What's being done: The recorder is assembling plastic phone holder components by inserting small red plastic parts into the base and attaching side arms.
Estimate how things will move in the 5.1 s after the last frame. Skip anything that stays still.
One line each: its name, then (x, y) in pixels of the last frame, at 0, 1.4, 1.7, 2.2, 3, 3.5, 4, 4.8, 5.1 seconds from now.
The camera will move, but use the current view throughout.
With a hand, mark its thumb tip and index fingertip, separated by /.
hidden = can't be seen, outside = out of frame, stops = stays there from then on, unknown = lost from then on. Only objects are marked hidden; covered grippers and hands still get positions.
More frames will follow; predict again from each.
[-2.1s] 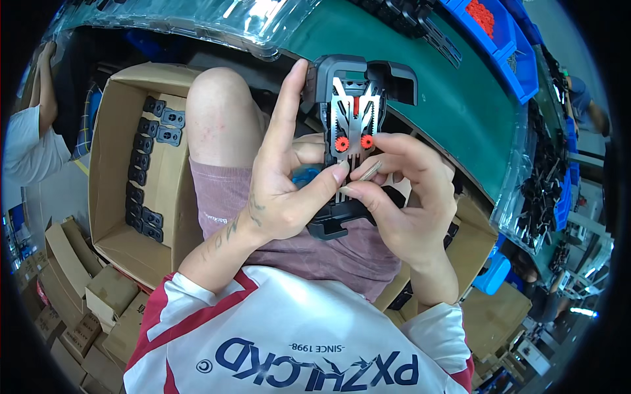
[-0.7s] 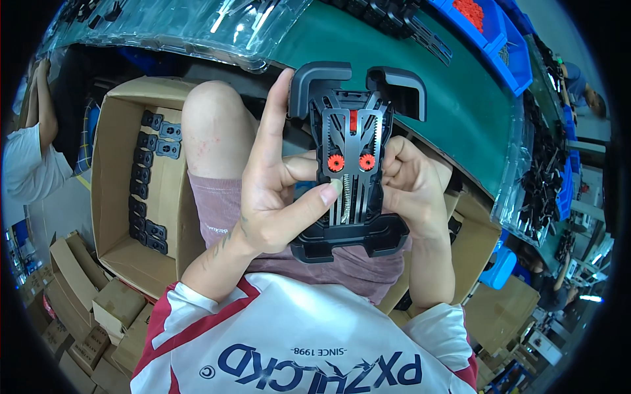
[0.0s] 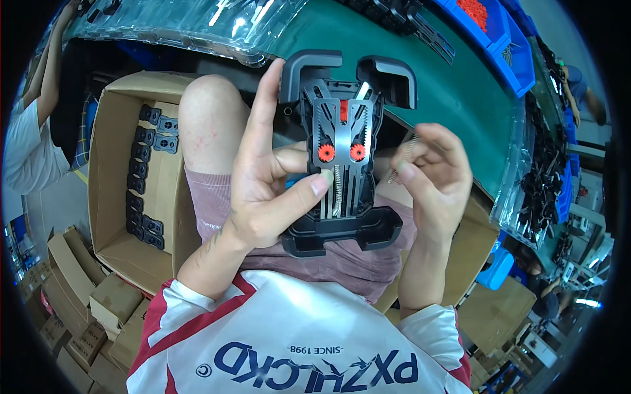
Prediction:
black phone holder assembly with two red gears: (342, 155) (347, 158) (371, 168) (381, 175) (361, 161) (344, 187) (374, 221) (340, 164) (330, 183)
metal coil spring: (338, 190) (345, 190) (364, 198) (381, 200) (375, 180) hidden hidden hidden hidden
metal coil spring: (400, 160) (353, 190) (370, 200) (389, 200) (381, 173) hidden hidden hidden hidden
black plastic cover plate: hidden hidden (434, 257) (421, 245) (463, 220) (414, 215) (407, 224) (343, 192) (333, 181)
left hand: (321, 182)/(269, 81) (326, 183)/(311, 89) (379, 172)/(336, 95) (376, 196)/(370, 144) (359, 186)/(359, 171) (344, 204)/(348, 170) (358, 228)/(365, 179) (333, 193)/(326, 152) (323, 191)/(330, 152)
right hand: (392, 172)/(411, 120) (440, 208)/(451, 195) (431, 255)/(435, 255) (426, 248)/(430, 247) (437, 247)/(475, 177) (365, 210)/(434, 166) (362, 208)/(409, 162) (358, 187)/(369, 172) (343, 198)/(361, 205)

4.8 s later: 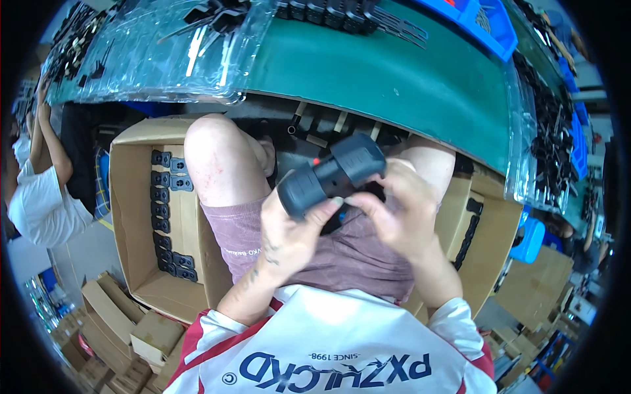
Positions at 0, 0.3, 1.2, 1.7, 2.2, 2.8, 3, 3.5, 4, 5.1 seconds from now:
black phone holder assembly with two red gears: (332, 179) (327, 199) (374, 217) (308, 182) (259, 177) (290, 171) (289, 164) (469, 68) hidden hidden
black plastic cover plate: (340, 205) (329, 196) hidden hidden hidden hidden hidden hidden hidden hidden
left hand: (332, 207)/(316, 170) (322, 207)/(322, 169) (372, 214)/(370, 184) (350, 191)/(328, 131) (300, 176)/(247, 106) (286, 182)/(280, 94) (253, 149)/(300, 132) (285, 164)/(314, 128) (225, 221)/(233, 183) (188, 185)/(182, 184)
right hand: (354, 197)/(361, 181) (342, 210)/(361, 213) (368, 220)/(389, 192) (351, 189)/(373, 126) (277, 253)/(307, 152) (322, 232)/(331, 196) (324, 214)/(341, 203) (498, 99)/(492, 104) (517, 8)/(516, 8) outside

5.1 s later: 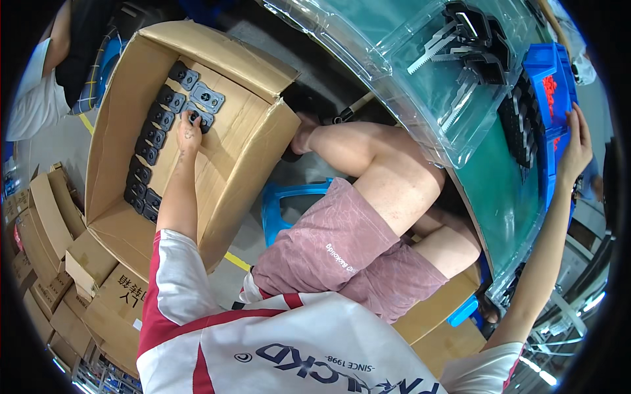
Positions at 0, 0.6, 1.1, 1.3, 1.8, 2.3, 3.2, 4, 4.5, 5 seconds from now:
black plastic holder base: (198, 117) (240, 152) (405, 265) (399, 261) (419, 245) (413, 241) (407, 258) (426, 255) (426, 263) (424, 264)
small red plastic button: hidden (528, 209) hidden hidden hidden (429, 230) (430, 251) (445, 244) (446, 254) (445, 254)
left hand: (199, 120)/(192, 115) (221, 147)/(241, 129) (398, 285)/(414, 245) (397, 284)/(423, 247) (420, 255)/(433, 226) (410, 256)/(423, 222) (410, 282)/(426, 249) (429, 272)/(440, 240) (429, 275)/(435, 244) (419, 267)/(433, 237)
right hand: (571, 114)/(571, 106) (526, 215)/(533, 194) (414, 254)/(431, 243) (413, 253)/(424, 239) (434, 238)/(437, 230) (522, 251)/(528, 250) (510, 296)/(516, 292) (518, 304)/(526, 301) (479, 256)/(495, 241) (479, 262)/(479, 236)

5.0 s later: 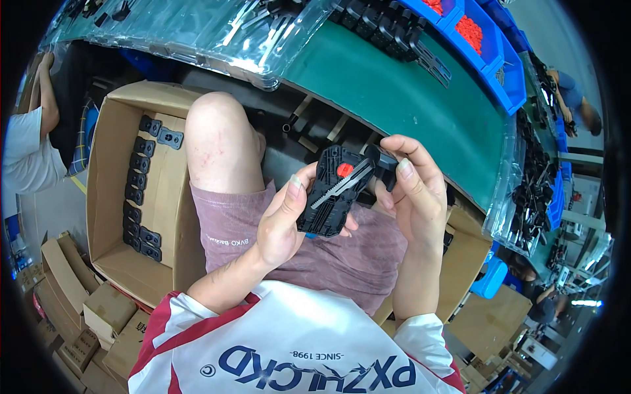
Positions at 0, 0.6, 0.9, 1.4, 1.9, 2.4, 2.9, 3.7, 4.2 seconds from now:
black plastic holder base: (333, 192) (314, 184) (308, 181) (298, 173) (311, 177) (294, 169) (239, 161) (278, 188) (305, 198)
small red plastic button: (344, 169) (323, 162) (316, 159) (305, 149) (322, 154) (302, 147) (242, 138) (292, 164) (324, 175)
black side arm with toothed metal strip: (371, 168) (349, 160) (341, 154) (387, 136) (348, 152) (325, 140) (269, 129) (327, 168) (357, 182)
black side arm with toothed metal strip: hidden hidden hidden hidden hidden hidden hidden (275, 126) (312, 146)
left hand: (294, 178)/(336, 164) (296, 181)/(321, 161) (295, 189)/(314, 171) (265, 160)/(311, 164) (278, 163)/(322, 166) (298, 169)/(304, 164) (240, 159)/(250, 154) (269, 194)/(282, 189) (306, 202)/(313, 201)
right hand: (394, 165)/(387, 141) (375, 145)/(375, 116) (364, 135)/(361, 111) (427, 141)/(412, 110) (378, 144)/(364, 123) (341, 144)/(340, 114) (302, 49)/(298, 25) (290, 118)/(288, 100) (326, 138)/(321, 120)

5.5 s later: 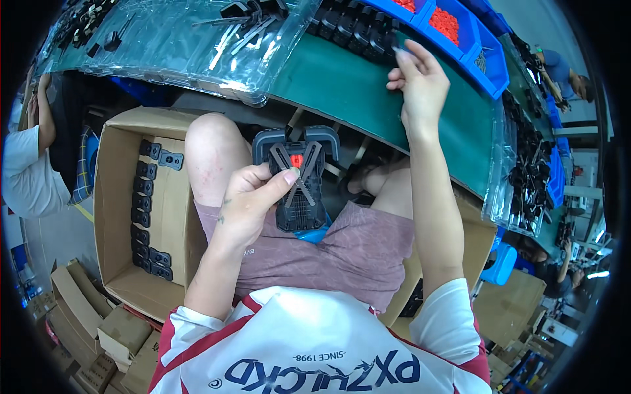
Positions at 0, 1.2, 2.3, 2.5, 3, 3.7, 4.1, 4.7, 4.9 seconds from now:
black plastic holder base: (299, 187) (325, 184) (342, 188) (338, 185) (343, 193) (377, 171) (376, 164) stops
small red plastic button: (297, 161) (324, 157) (341, 162) (335, 160) (341, 167) (377, 138) stops
black side arm with toothed metal strip: (317, 144) (340, 142) (353, 147) (346, 143) (354, 150) (398, 119) (396, 108) (399, 110) (401, 114)
black side arm with toothed metal strip: (272, 146) (303, 137) (327, 141) (320, 139) (323, 145) (358, 116) (351, 106) stops
black bottom clamp with slotted metal plate: (394, 51) (450, 181) (439, 205) (439, 202) (449, 227) (418, 219) (379, 199) (377, 200) (373, 207)
left hand: (291, 169)/(295, 180) (316, 172)/(325, 165) (337, 175)/(344, 166) (330, 173)/(337, 164) (337, 179)/(343, 175) (369, 153)/(371, 160) (367, 146)/(371, 155) (369, 190)/(376, 157) (368, 201)/(374, 161)
right hand: (404, 54)/(406, 47) (432, 191)/(446, 178) (448, 203)/(444, 199) (447, 201)/(442, 197) (455, 227)/(459, 224) (401, 248)/(413, 237) (366, 232)/(358, 225) (361, 230)/(354, 220) (367, 236)/(363, 222)

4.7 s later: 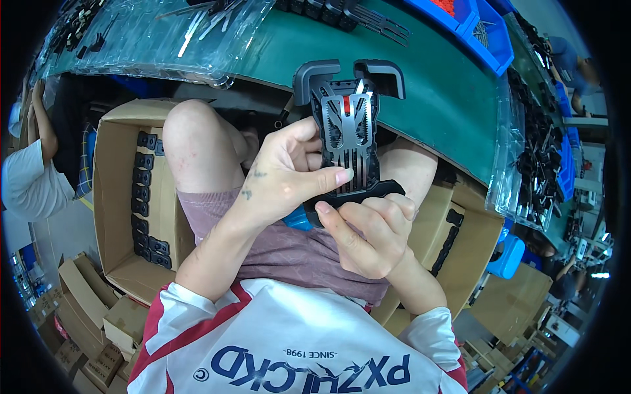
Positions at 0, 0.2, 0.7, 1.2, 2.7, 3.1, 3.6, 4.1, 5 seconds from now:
black plastic holder base: (347, 141) (348, 144) (349, 175) (307, 150) (271, 177) (300, 173) (325, 186) stops
small red plastic button: (347, 105) (349, 109) (355, 136) (300, 115) (277, 139) (304, 135) (331, 145) stops
black side arm with toothed metal strip: (375, 77) (379, 83) (393, 116) (341, 86) (318, 107) (345, 101) (362, 110) (353, 116) (353, 116)
black side arm with toothed metal strip: (315, 77) (318, 81) (321, 104) (251, 92) (246, 115) (270, 105) (298, 108) (304, 109) (315, 113)
black bottom clamp with slotted metal plate: (353, 182) (349, 190) (344, 227) (310, 212) (264, 232) (295, 231) (315, 250) (313, 254) (316, 248)
small red plastic gear: hidden hidden hidden hidden hidden (410, 124) (405, 170) (302, 193) (313, 191)
left hand: (343, 171)/(350, 133) (342, 183)/(350, 137) (338, 206)/(331, 105) (289, 182)/(214, 82) (260, 210)/(208, 104) (281, 208)/(228, 105) (299, 227)/(255, 113) (303, 224)/(242, 108) (309, 216)/(267, 111)
right hand: (335, 216)/(324, 205) (341, 224)/(333, 208) (354, 188)/(380, 97) (307, 164)/(334, 64) outside (413, 132)/(413, 135) (395, 192)/(413, 174) (307, 201)/(306, 191) (316, 196)/(327, 176)

